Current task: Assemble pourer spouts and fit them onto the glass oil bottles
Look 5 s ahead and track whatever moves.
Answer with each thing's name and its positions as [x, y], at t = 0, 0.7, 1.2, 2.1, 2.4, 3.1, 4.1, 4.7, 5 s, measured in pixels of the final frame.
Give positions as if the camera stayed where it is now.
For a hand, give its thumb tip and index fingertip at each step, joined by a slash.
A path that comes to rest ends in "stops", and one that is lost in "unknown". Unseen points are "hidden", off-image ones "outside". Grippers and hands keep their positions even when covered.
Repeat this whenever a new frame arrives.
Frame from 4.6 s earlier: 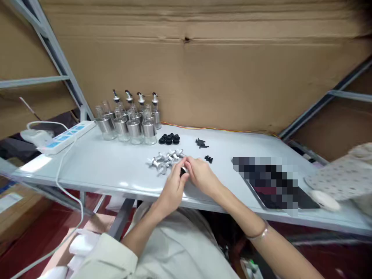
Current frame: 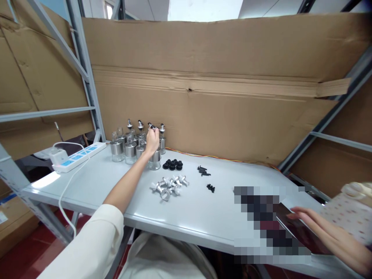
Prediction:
silver pourer spout: [152, 129] [153, 130] [157, 131] [157, 131] [157, 131] [155, 130] [217, 163] [162, 123] [155, 130]
black spout lever: [153, 126] [152, 126] [160, 128] [159, 128] [159, 128] [155, 127] [215, 152] [162, 118] [154, 125]
open glass bottle with steel sleeve: [154, 157] [154, 155] [155, 157] [155, 157] [155, 157] [154, 156] [204, 197] [159, 151] [155, 156]
left hand: [157, 128]/[157, 132] [155, 125]/[156, 131] [163, 130]/[162, 132] [162, 131]/[161, 133] [161, 131]/[160, 133] [158, 128]/[158, 132] [226, 157]/[217, 165] [167, 120]/[164, 126] [158, 127]/[158, 132]
right hand: [300, 214]/[293, 214] [300, 205]/[288, 206] [309, 209]/[301, 217] [313, 207]/[305, 223] [319, 204]/[295, 213] [248, 254]/[241, 243] [187, 207]/[194, 189] [210, 203]/[212, 194] [210, 204]/[209, 197]

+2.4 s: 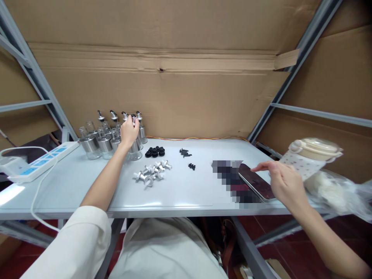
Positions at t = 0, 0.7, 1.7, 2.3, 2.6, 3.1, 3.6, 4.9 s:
silver pourer spout: [132, 120] [129, 119] [186, 141] [133, 110] [128, 118] [131, 120] [176, 182] [180, 188]
black spout lever: [133, 116] [129, 115] [183, 131] [132, 104] [126, 113] [128, 114] [180, 174] hidden
open glass bottle with steel sleeve: [134, 147] [133, 146] [181, 176] [135, 141] [133, 147] stops
left hand: [136, 119]/[136, 122] [132, 117]/[133, 121] [192, 134]/[187, 144] [137, 105]/[136, 113] [131, 116]/[133, 121] [141, 121]/[141, 127] [184, 191]/[182, 183] [183, 199]/[183, 204]
right hand: [271, 162]/[256, 172] [223, 213]/[217, 206] [168, 188]/[173, 171] [189, 180]/[190, 171] [189, 181]/[188, 175] [191, 179]/[189, 175] [180, 178]/[175, 168] [181, 178]/[175, 183]

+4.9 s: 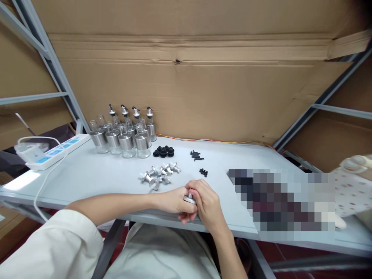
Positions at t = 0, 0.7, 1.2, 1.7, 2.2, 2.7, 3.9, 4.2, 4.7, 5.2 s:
silver pourer spout: [189, 198] [190, 198] [191, 194] [186, 185] [191, 182] [190, 177] [178, 160] [181, 165] stops
black spout lever: hidden hidden [203, 165] [198, 163] [196, 162] hidden [195, 153] [198, 160] stops
left hand: [192, 212]/[192, 218] [190, 214]/[192, 221] [208, 211]/[197, 197] [203, 193]/[189, 184] [204, 193]/[193, 183] [201, 187]/[186, 178] [180, 164]/[177, 166] [180, 168]/[178, 169] [181, 169]/[178, 170] [182, 171]/[178, 170]
right hand: [192, 188]/[184, 192] [195, 186]/[187, 193] [204, 161]/[199, 165] [201, 163]/[200, 163] [198, 164]/[197, 164] [185, 164]/[194, 174] [194, 145]/[195, 155] [201, 158]/[199, 161] [212, 170]/[206, 172] [207, 167]/[203, 171]

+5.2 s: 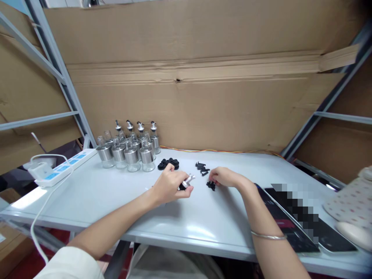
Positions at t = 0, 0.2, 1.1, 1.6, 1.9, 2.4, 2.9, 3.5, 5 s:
silver pourer spout: [188, 181] [190, 182] [195, 184] [182, 171] [179, 166] [188, 166] [201, 154] [198, 154] [185, 188]
black rubber stopper: [182, 186] [184, 185] [188, 182] [178, 169] [175, 166] [180, 164] [167, 158] [168, 161] hidden
left hand: [189, 186]/[185, 185] [193, 188]/[188, 182] [188, 183]/[188, 180] [179, 164]/[173, 172] [176, 155]/[169, 169] [181, 163]/[180, 164] [164, 158]/[169, 155] [163, 160]/[171, 159] [130, 138]/[131, 134]
right hand: [214, 180]/[210, 184] [205, 172]/[207, 177] [192, 183]/[201, 192] [182, 174]/[190, 184] [181, 168]/[183, 174] [188, 162]/[189, 173] [201, 150]/[200, 159] [199, 154]/[197, 158] [191, 175]/[189, 177]

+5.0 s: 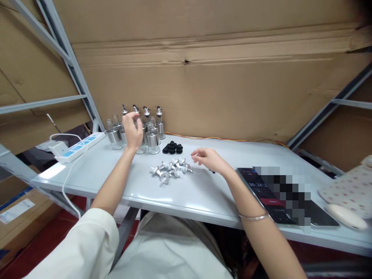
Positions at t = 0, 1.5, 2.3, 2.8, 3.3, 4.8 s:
steel-sleeved bottle with spout: [160, 127] [158, 93] [150, 148] [150, 145] stops
steel-sleeved bottle with spout: [147, 124] [147, 124] [147, 124] [147, 124] hidden [137, 140]
left hand: [137, 120]/[138, 117] [149, 67]/[153, 63] [150, 123]/[152, 122] [142, 109]/[139, 105] unknown
right hand: [193, 158]/[192, 159] [198, 143]/[196, 143] [146, 144]/[150, 132] [148, 140]/[149, 133] stops

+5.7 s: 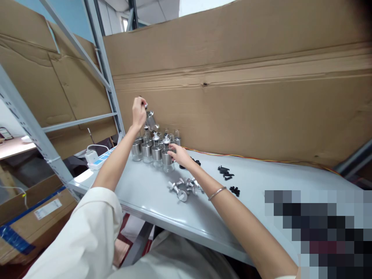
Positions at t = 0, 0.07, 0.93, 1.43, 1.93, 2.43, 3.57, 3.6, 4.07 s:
steel-sleeved bottle with spout: [151, 121] [148, 120] [147, 150] stops
steel-sleeved bottle with spout: [145, 132] [145, 132] [145, 132] [145, 132] [143, 132] [126, 132] [136, 146] stops
left hand: [142, 105]/[147, 106] [135, 101]/[141, 102] [146, 134]/[149, 134] unknown

